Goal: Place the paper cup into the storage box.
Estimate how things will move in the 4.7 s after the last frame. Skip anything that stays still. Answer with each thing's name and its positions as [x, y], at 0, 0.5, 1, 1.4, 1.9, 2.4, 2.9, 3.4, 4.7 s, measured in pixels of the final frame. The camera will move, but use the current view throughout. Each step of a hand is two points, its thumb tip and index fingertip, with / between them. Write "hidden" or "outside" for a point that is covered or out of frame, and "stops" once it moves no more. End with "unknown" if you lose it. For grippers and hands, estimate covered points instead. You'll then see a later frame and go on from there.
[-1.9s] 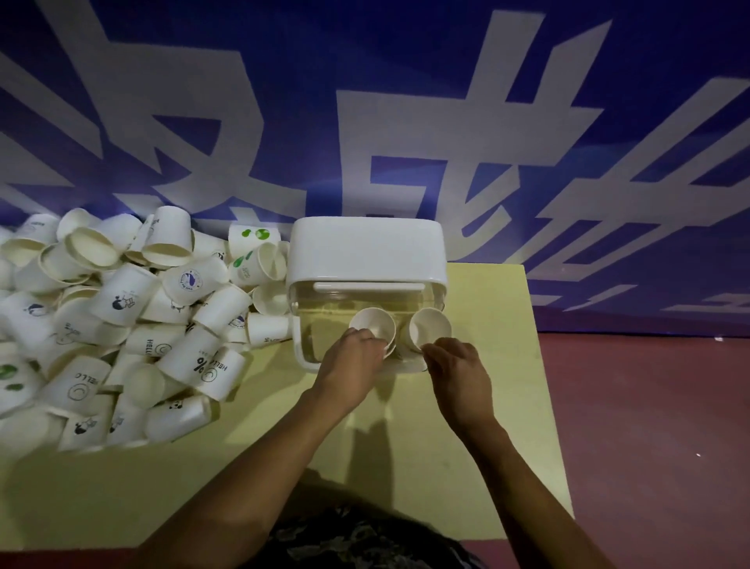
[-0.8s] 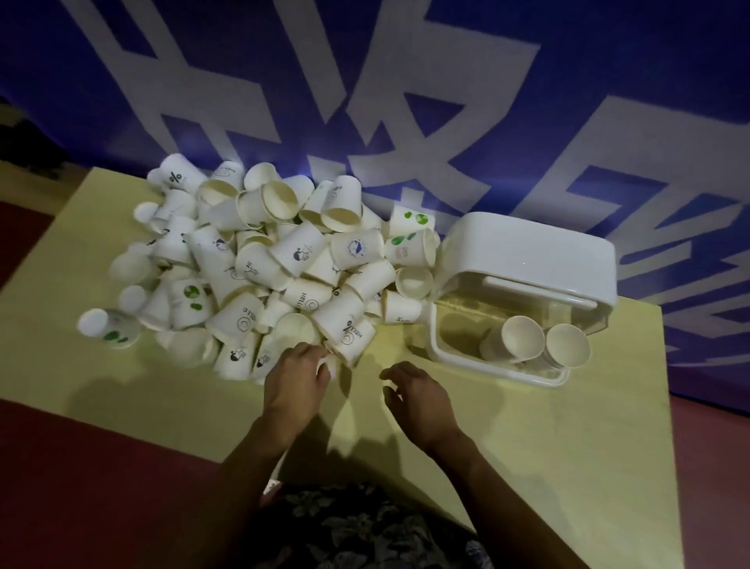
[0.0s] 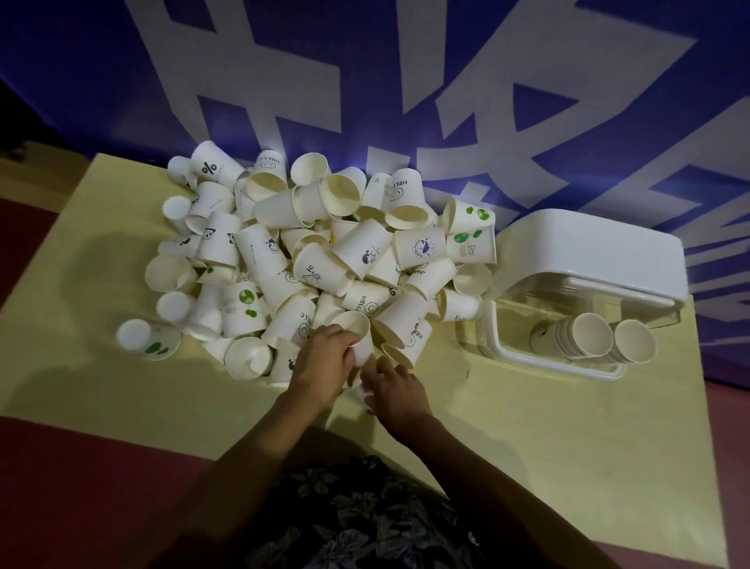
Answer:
white paper cup: [352, 334] [430, 323] [603, 317] [595, 333] [586, 333] [593, 340] [593, 340] [593, 340] hidden
white printed paper cup: [364, 392] [468, 351] [680, 348] [652, 341] [639, 343] [638, 344] [638, 344] [638, 344] hidden
paper cup with percent sign: [401, 317] [401, 317] [401, 317] [401, 317] [401, 317] [401, 317] [393, 315] [386, 316] [613, 334]
paper cup with HELLO smiley: [410, 343] [410, 343] [410, 343] [410, 343] [410, 343] [410, 343] [410, 343] [426, 326] [664, 345]
left hand: [349, 346]/[358, 335] [429, 332]/[435, 323] [607, 348]/[611, 340] [600, 367]/[608, 361] [589, 355]/[594, 347] [468, 345]/[471, 348] [384, 324]/[385, 333] [376, 320]/[370, 330] [622, 361]/[621, 360]
right hand: [368, 396]/[367, 373] [480, 370]/[478, 365] [679, 377]/[675, 365] [657, 372]/[654, 376] [638, 367]/[634, 373] [541, 376]/[536, 366] [440, 387]/[412, 365] [440, 376]/[431, 367] [673, 378]/[672, 371]

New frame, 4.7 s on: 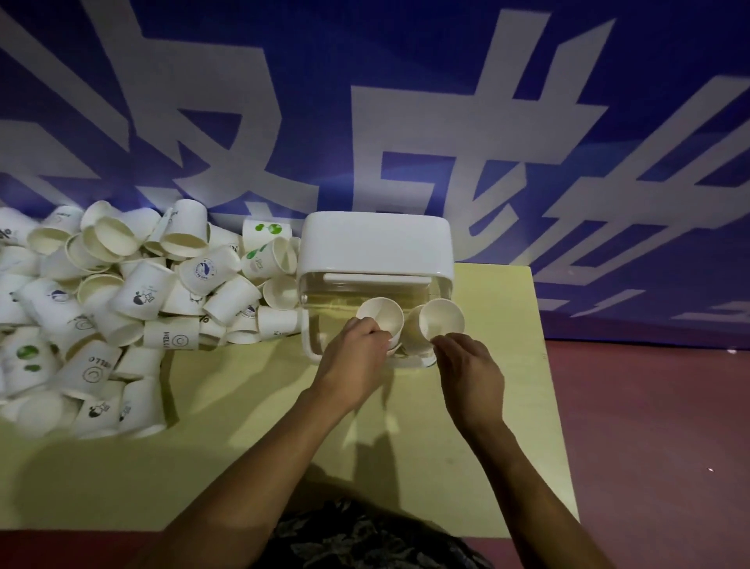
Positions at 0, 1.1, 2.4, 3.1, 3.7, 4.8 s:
paper cup with HELLO smiley: [438, 321] [424, 329] [424, 329] [424, 329] hidden hidden
paper cup with HELLO smiley: [87, 370] [87, 370] [56, 348] [273, 320] [377, 320] [380, 323]
paper cup with HELLO smiley: [172, 333] [172, 333] [168, 353] [353, 329] [432, 324] [423, 326]
left hand: [380, 345]/[387, 345] [208, 378]/[208, 365] [33, 364]/[30, 378] [261, 338]/[271, 334] [369, 346]/[379, 346] [155, 309]/[144, 312]
right hand: [440, 352]/[436, 346] [294, 384]/[292, 378] [178, 354]/[177, 357] [353, 350]/[353, 342] [435, 355]/[427, 355] [270, 342]/[271, 324]

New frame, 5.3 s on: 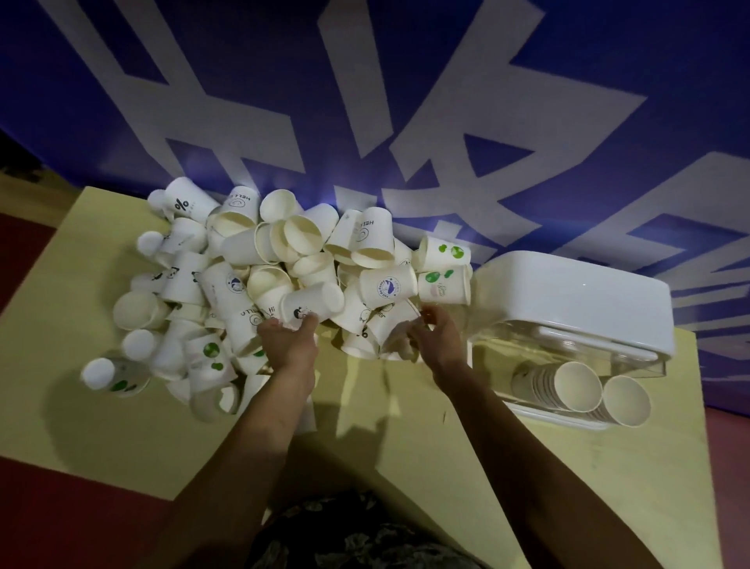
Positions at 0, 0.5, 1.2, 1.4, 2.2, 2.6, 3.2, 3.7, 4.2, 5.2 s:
paper cup with cartoon print: [309, 305] [340, 296] [570, 376] [603, 383] [583, 386] [580, 387] [580, 387] [580, 387] [580, 387] hidden
white printed paper cup: [394, 321] [417, 346] [634, 396] [685, 406] [631, 396] [628, 400] [628, 400] [628, 400] [628, 400] hidden
white printed paper cup: [353, 312] [353, 312] [353, 312] [353, 312] [353, 312] [353, 312] [347, 308] [343, 317] [451, 340] [589, 387]
white printed paper cup: [435, 347] [435, 347] [435, 347] [435, 347] [435, 347] [435, 347] [417, 345] [422, 345] [500, 367] [634, 398]
left hand: [314, 314]/[288, 321] [335, 314]/[329, 327] [588, 406]/[590, 399] [627, 414]/[624, 413] [596, 407]/[592, 392] [423, 378]/[428, 375] [348, 319]/[347, 321] [331, 322]/[326, 340] [451, 364]/[454, 354] [586, 414]/[591, 420]
right hand: [414, 326]/[414, 315] [433, 356]/[424, 350] [654, 434]/[653, 422] [700, 447]/[696, 434] [633, 423]/[633, 410] [507, 411]/[492, 400] [436, 369]/[415, 334] [430, 366]/[432, 366] [521, 397]/[519, 386] [650, 440]/[651, 448]

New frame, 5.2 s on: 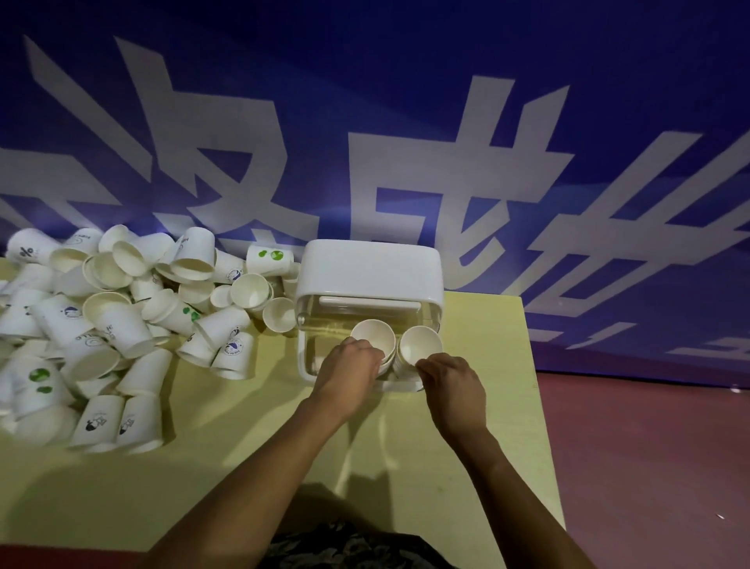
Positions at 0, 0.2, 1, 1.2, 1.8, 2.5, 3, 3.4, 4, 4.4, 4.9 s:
paper cup with percent sign: [197, 348] [197, 348] [197, 348] [197, 348] [185, 330] [247, 312] [366, 327] [374, 340] [374, 344] [373, 330] [369, 317]
paper cup with blue logo: [234, 354] [234, 354] [234, 354] [234, 354] [255, 353] [305, 338] [428, 332] [420, 348] [417, 347] [414, 329] [411, 315]
stack of nested paper cups: hidden hidden hidden hidden hidden hidden hidden hidden [373, 357] [372, 339] [368, 326]
stack of nested paper cups: hidden hidden hidden hidden hidden hidden hidden hidden [413, 356] [411, 335] [406, 324]
left hand: [365, 363]/[375, 369] [368, 364]/[376, 367] [183, 368]/[184, 368] [176, 356]/[171, 358] [162, 332]/[166, 334] [226, 327]/[226, 324] [359, 347]/[367, 347] [370, 356]/[376, 361] [364, 353]/[344, 333] [372, 338]/[362, 326] [374, 320]/[364, 316]
right hand: [429, 378]/[426, 383] [422, 375]/[420, 382] [254, 390]/[248, 396] [229, 383]/[227, 386] [250, 360]/[245, 359] [312, 357]/[309, 347] [431, 359]/[429, 349] [433, 381]/[425, 385] [426, 361]/[440, 353] [416, 342]/[418, 327] [410, 323]/[407, 321]

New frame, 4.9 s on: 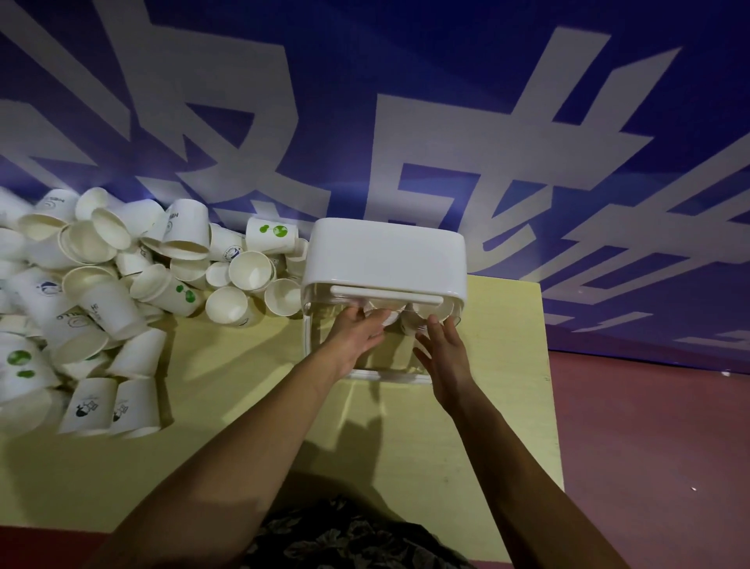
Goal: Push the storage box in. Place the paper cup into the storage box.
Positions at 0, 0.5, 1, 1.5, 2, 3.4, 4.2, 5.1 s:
white printed paper cup: [114, 310] [114, 310] [120, 305] [152, 327] [207, 334] hidden hidden hidden
paper cup with blue logo: [230, 306] [230, 306] [230, 306] [224, 327] [260, 352] [340, 342] [322, 337] hidden
paper cup with green leaves: [251, 271] [251, 271] [251, 271] [251, 271] [251, 271] [251, 271] [252, 270] [203, 271]
left hand: [390, 313]/[378, 306] [263, 359]/[256, 340] [99, 324]/[88, 300] [99, 318]/[106, 302] [167, 350]/[171, 344] [284, 371]/[291, 372] [240, 306]/[247, 285] [185, 289]/[189, 283]
right hand: [430, 318]/[426, 315] [307, 376]/[304, 379] [223, 354]/[227, 326] [216, 344]/[218, 336] [257, 373]/[257, 365] [340, 373]/[337, 370] [261, 331]/[273, 304] [268, 326]/[263, 323]

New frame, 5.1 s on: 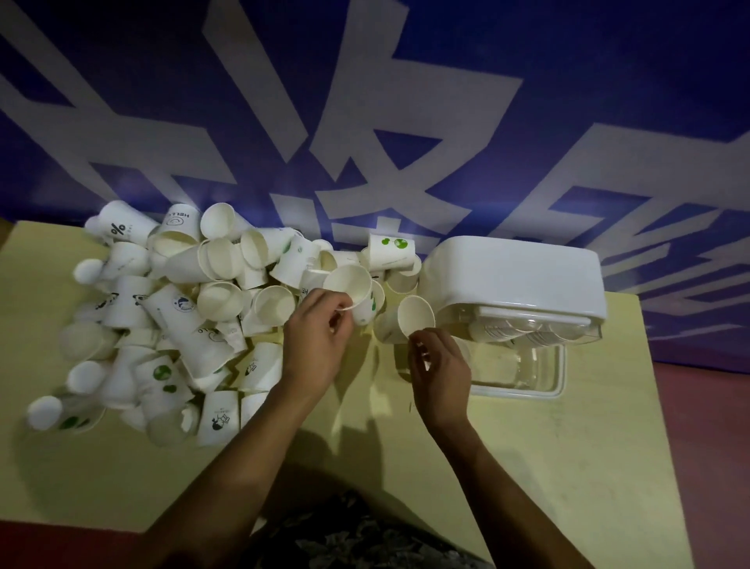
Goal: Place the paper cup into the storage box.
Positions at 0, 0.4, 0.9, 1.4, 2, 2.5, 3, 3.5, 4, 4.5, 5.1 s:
paper cup with green leaves: [353, 291] [401, 341] [424, 351] [461, 358] [456, 360] [456, 360] [456, 360] [456, 360] hidden hidden hidden
white paper cup: [405, 319] [463, 352] [461, 357] hidden hidden hidden hidden hidden hidden hidden hidden
paper cup with HELLO smiley: [315, 247] [315, 247] [315, 247] [315, 247] [315, 247] [304, 366] [306, 340] [358, 379] [396, 356] [438, 362] [460, 357]
white paper cup: hidden [364, 298] [364, 298] [364, 298] [364, 298] [364, 298] [366, 304] [391, 324] [476, 353] [458, 355] hidden
left hand: [346, 312]/[350, 305] [398, 366]/[402, 362] [425, 379]/[430, 374] [462, 385]/[466, 381] [386, 384]/[385, 368] [309, 377]/[307, 345] [303, 359]/[280, 347] [365, 387]/[353, 342] [401, 377]/[395, 372] [441, 377]/[445, 368] [463, 385]/[468, 378]
right hand: [415, 346]/[412, 344] [467, 389]/[463, 384] [468, 387]/[462, 390] [500, 395]/[487, 386] [444, 404]/[443, 405] [373, 348]/[370, 325] [367, 336]/[363, 327] [397, 352]/[392, 350] [478, 384]/[473, 378] [465, 386]/[458, 384] [515, 392]/[507, 383]

